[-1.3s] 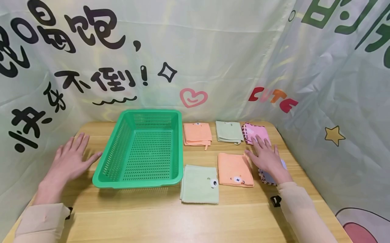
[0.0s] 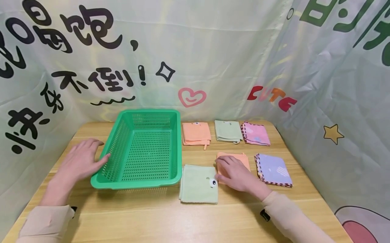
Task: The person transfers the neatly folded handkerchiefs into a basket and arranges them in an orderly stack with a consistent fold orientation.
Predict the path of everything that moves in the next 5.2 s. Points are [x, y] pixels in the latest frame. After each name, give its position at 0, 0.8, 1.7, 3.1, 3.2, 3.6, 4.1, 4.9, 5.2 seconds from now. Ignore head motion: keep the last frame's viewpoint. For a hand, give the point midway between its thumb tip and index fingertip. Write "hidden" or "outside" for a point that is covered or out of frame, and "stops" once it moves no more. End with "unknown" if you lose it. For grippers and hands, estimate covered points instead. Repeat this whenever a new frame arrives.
light green folded handkerchief: [199, 184] [199, 184] [200, 184] [196, 140] [193, 138] [174, 131] [155, 129] [145, 133] [147, 135]
right hand: [219, 168] [212, 175] [212, 174] [209, 127] [206, 125] [189, 119] [168, 117] [155, 122] [157, 124]

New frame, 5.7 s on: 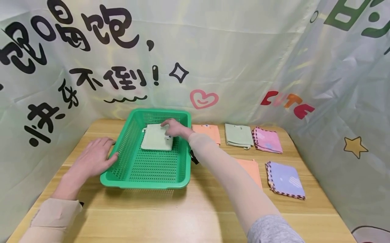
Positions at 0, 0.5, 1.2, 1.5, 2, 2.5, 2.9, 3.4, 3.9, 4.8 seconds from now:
right hand: [166, 130] [161, 132] [164, 116] [178, 113] [210, 121] [216, 133] [207, 140] [199, 142] [204, 139] [210, 135]

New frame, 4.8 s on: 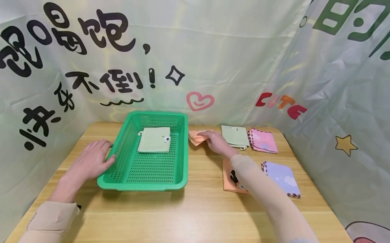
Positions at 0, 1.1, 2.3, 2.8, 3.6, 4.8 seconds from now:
orange folded handkerchief with loop: [199, 137] [204, 131] [158, 151] [142, 161] [142, 169] [144, 169]
right hand: [206, 136] [215, 129] [169, 141] [152, 152] [155, 166] [148, 166]

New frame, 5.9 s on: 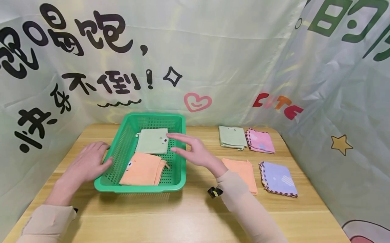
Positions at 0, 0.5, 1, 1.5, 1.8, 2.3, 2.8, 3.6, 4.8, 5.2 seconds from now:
orange folded handkerchief with bear face: [241, 175] [241, 175] [241, 175] [241, 175] [241, 175] [240, 176] [240, 177] [235, 170] [197, 139] [177, 132]
right hand: [172, 143] [208, 130] [238, 138] [241, 156] [239, 162] [238, 165] [239, 165] [238, 159] [203, 128] [182, 120]

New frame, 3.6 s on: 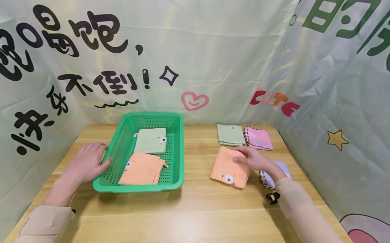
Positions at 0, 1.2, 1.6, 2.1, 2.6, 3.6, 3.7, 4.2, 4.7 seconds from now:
orange folded handkerchief with bear face: [231, 167] [194, 138] [174, 131] [158, 130] [151, 134] [151, 136] stops
right hand: [235, 157] [200, 127] [179, 119] [161, 118] [154, 122] [156, 127] [155, 128] [155, 129] [153, 123]

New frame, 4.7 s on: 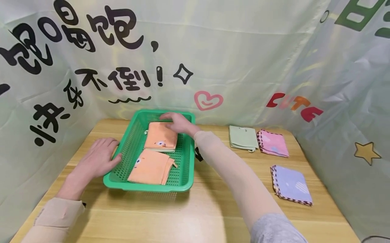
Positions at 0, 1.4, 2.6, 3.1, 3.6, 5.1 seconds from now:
right hand: [165, 121] [233, 118] [256, 143] [255, 144] [254, 143] [249, 129]

